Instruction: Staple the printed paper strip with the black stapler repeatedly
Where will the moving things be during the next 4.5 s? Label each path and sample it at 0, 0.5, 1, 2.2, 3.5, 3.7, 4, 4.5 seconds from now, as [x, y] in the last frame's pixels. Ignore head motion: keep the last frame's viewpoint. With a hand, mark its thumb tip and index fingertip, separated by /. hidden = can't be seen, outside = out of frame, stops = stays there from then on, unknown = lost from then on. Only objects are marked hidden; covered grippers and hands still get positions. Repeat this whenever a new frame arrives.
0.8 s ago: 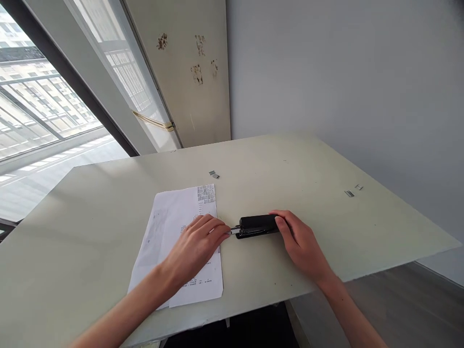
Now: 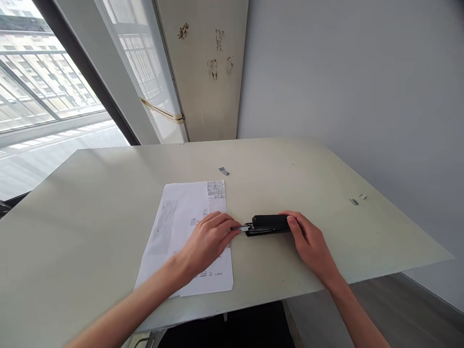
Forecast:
silver staple strip: [244, 228] [237, 231] [243, 227] [249, 192] hidden hidden hidden hidden
left hand: [240, 230]/[243, 228] [241, 231]/[243, 231] [239, 226]/[241, 227] [250, 194]/[249, 194] [234, 221]/[236, 220] [241, 229]/[242, 226] stops

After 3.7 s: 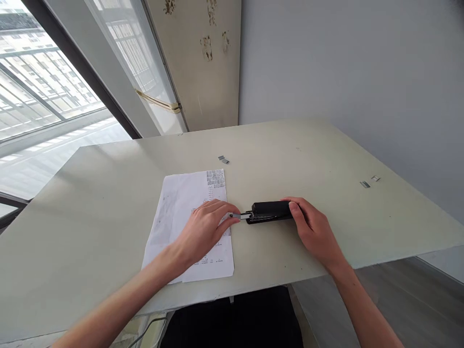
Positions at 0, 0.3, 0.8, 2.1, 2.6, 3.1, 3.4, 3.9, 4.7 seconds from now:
black stapler: [272, 211] [271, 209] [271, 208] [269, 217] [269, 220] [260, 207] [254, 202] [251, 200] [248, 204]
printed white paper: [190, 223] [190, 223] [190, 223] [190, 223] [192, 227] [202, 243] [190, 253] [204, 257] [216, 259]
left hand: [238, 216]/[240, 214] [241, 215]/[242, 214] [242, 215]/[240, 214] [259, 228]/[250, 217] [190, 175]/[188, 171] [183, 186]/[180, 187] [179, 186]/[184, 190] [191, 187]/[195, 192] [197, 190]/[202, 195]
right hand: [292, 204]/[280, 200] [293, 204]/[281, 200] [294, 203]/[281, 200] [277, 195]/[269, 200] [272, 218]/[268, 210] [257, 213]/[257, 203] [250, 206]/[253, 196] [245, 204]/[248, 196] [240, 174]/[239, 177]

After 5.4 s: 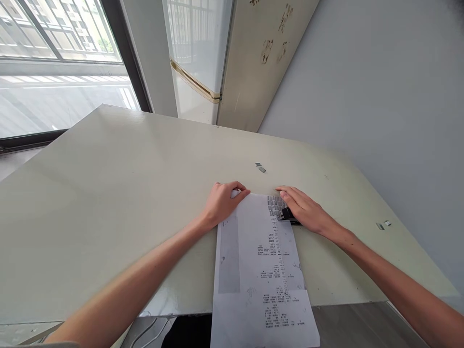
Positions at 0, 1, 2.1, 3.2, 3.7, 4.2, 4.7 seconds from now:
black stapler: [290, 216] [289, 216] [302, 213] [297, 215] stops
printed white paper: [259, 263] [259, 262] [257, 261] [212, 252] [212, 238] stops
left hand: [249, 190]/[246, 195] [248, 190]/[247, 195] [247, 190]/[245, 194] [226, 197]/[223, 185] [236, 212]/[235, 194] [283, 225]/[281, 212] [280, 226]/[280, 211]
right hand: [282, 192]/[273, 192] [283, 194]/[274, 193] [275, 197]/[267, 189] [304, 218]/[298, 208] [309, 218]/[300, 212] [327, 207]/[307, 204] [322, 207]/[303, 204]

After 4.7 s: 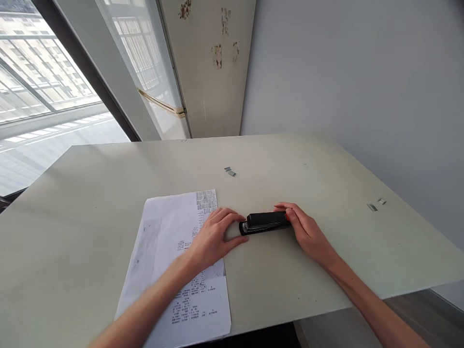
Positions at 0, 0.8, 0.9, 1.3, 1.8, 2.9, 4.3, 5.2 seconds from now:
black stapler: [266, 222] [269, 222] [273, 224] [262, 236] [248, 240] [276, 222] [226, 185] [226, 185]
silver staple strip: hidden hidden hidden hidden hidden hidden [210, 220] [346, 198]
left hand: [247, 239]/[245, 223] [238, 233]/[233, 229] [239, 234]/[232, 229] [205, 198]/[227, 210] [198, 201]/[208, 204] [219, 209]/[227, 199] [199, 200]/[216, 203] [216, 202]/[231, 208]
right hand: [288, 209]/[274, 208] [271, 228]/[271, 219] [274, 228]/[274, 222] [265, 232]/[257, 236] [246, 236]/[241, 236] [279, 223]/[275, 219] [224, 211]/[225, 198] [350, 201]/[349, 201]

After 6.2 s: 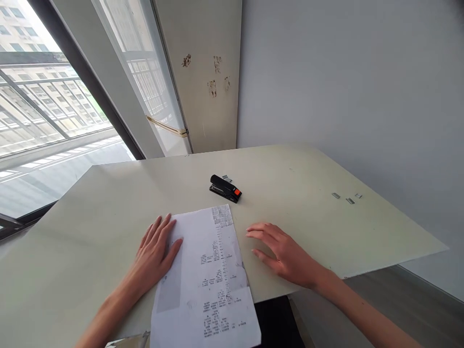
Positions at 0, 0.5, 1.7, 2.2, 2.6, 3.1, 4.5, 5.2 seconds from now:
black stapler: [225, 189] [225, 189] [276, 198] [277, 201] [281, 206] [285, 209] [281, 211] [281, 212]
printed white paper: [203, 274] [235, 275] [225, 234] stops
silver staple strip: [225, 177] [225, 177] [225, 177] [225, 177] [223, 176] [224, 178] [244, 204] [234, 212]
left hand: [179, 242]/[176, 221] [210, 243]/[206, 221] [208, 206]/[203, 192] [229, 178]/[230, 174] [231, 177]/[228, 179] [232, 178]/[231, 179] [244, 204]/[245, 205] [238, 214]/[237, 212]
right hand: [256, 251]/[244, 238] [251, 212]/[247, 198] [282, 198]/[275, 193] [285, 202]/[279, 198] [288, 207]/[282, 202] [290, 211]/[286, 207] [299, 200]/[289, 203] [301, 200]/[289, 203]

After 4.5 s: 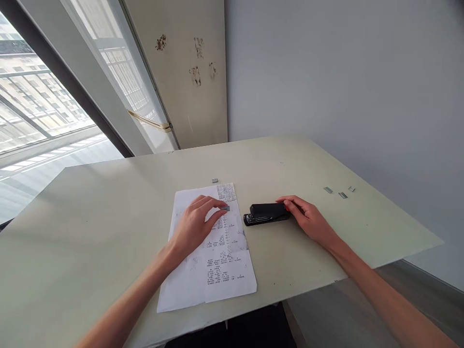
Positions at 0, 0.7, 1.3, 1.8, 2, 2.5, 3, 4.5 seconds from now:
silver staple strip: [225, 208] [216, 217] [216, 215] [216, 214] [216, 213] [236, 219] [242, 220] hidden
left hand: [225, 209]/[227, 209] [219, 220]/[220, 216] [249, 221]/[246, 218] [228, 226]/[226, 215] [218, 219]/[215, 209] [236, 222]/[238, 219] [240, 222]/[240, 220] [255, 230]/[249, 219]
right hand: [286, 201]/[276, 204] [288, 201]/[277, 204] [277, 213]/[273, 207] [277, 216]/[273, 209] [276, 216]/[274, 209] [278, 215]/[274, 208] [278, 215]/[274, 208] [273, 218]/[270, 212]

